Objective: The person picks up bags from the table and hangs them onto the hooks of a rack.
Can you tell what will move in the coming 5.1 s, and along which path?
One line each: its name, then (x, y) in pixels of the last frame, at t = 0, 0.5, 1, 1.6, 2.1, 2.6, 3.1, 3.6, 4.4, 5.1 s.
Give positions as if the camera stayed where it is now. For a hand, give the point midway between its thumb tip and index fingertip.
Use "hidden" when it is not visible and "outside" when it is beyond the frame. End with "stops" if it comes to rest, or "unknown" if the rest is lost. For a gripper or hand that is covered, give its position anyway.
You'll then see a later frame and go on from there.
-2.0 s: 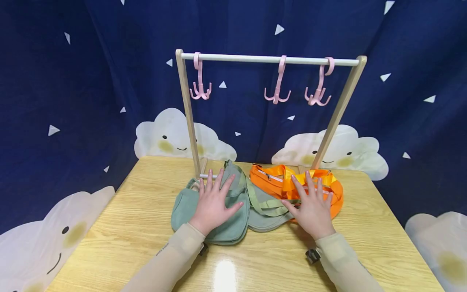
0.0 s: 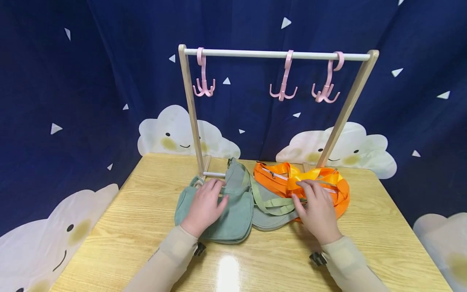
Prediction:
left hand: (229, 190) (231, 192) (228, 190) (227, 180) (224, 172) (224, 171) (226, 171) (229, 173) (231, 177) (224, 173)
right hand: (297, 190) (288, 187) (289, 188) (289, 187) (289, 186) (285, 184) (264, 179) (241, 176) (237, 179) (243, 171)

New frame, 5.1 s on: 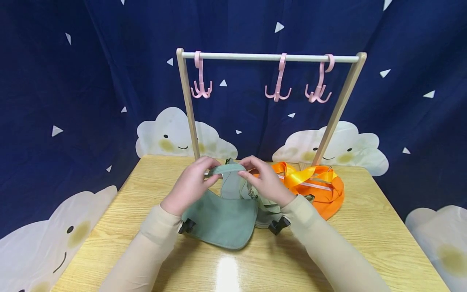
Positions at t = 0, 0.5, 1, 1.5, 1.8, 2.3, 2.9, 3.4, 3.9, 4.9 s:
sage green shoulder bag with chain link: (218, 219) (217, 221) (216, 222) (218, 217) (220, 208) (219, 195) (218, 179) (216, 168) (215, 166) (215, 164)
left hand: (222, 172) (217, 166) (216, 156) (213, 144) (212, 135) (207, 119) (200, 103) (198, 97) stops
right hand: (241, 170) (241, 161) (241, 153) (241, 143) (240, 134) (237, 117) (227, 98) (223, 89) (221, 87) (218, 87)

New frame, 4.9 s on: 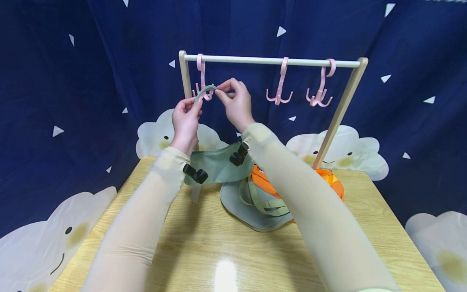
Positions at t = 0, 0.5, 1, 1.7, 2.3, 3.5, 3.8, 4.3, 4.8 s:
left hand: (201, 99) (203, 101) (201, 106) (197, 112) (193, 123) (206, 145) (217, 154) (230, 168) (242, 183)
right hand: (219, 90) (220, 92) (219, 97) (219, 107) (225, 119) (246, 145) (251, 152) (257, 166) (262, 180)

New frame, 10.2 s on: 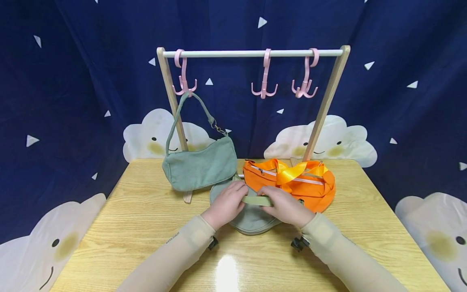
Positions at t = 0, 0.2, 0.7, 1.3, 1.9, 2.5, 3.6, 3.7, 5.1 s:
left hand: (246, 199) (247, 199) (247, 198) (245, 192) (245, 189) (245, 188) (244, 194) (244, 194) (249, 192)
right hand: (260, 204) (262, 201) (261, 199) (260, 196) (262, 196) (264, 196) (264, 199) (264, 199) (267, 196)

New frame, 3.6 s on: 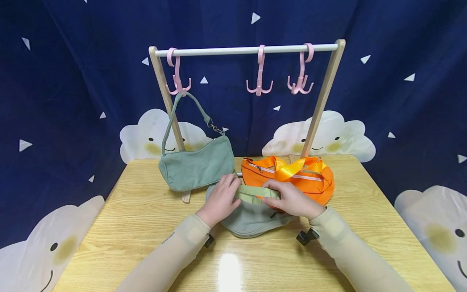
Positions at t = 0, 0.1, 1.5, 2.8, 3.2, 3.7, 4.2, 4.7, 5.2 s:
gray crescent bag with olive strap: (250, 217) (250, 217) (250, 217) (247, 225) (245, 228) (244, 229) (242, 235) (240, 236) (237, 237)
left hand: (242, 192) (242, 192) (247, 191) (251, 185) (253, 187) (252, 186) (252, 182) (251, 177) (250, 172)
right hand: (263, 197) (262, 197) (265, 194) (258, 191) (257, 190) (259, 189) (264, 184) (265, 179) (264, 175)

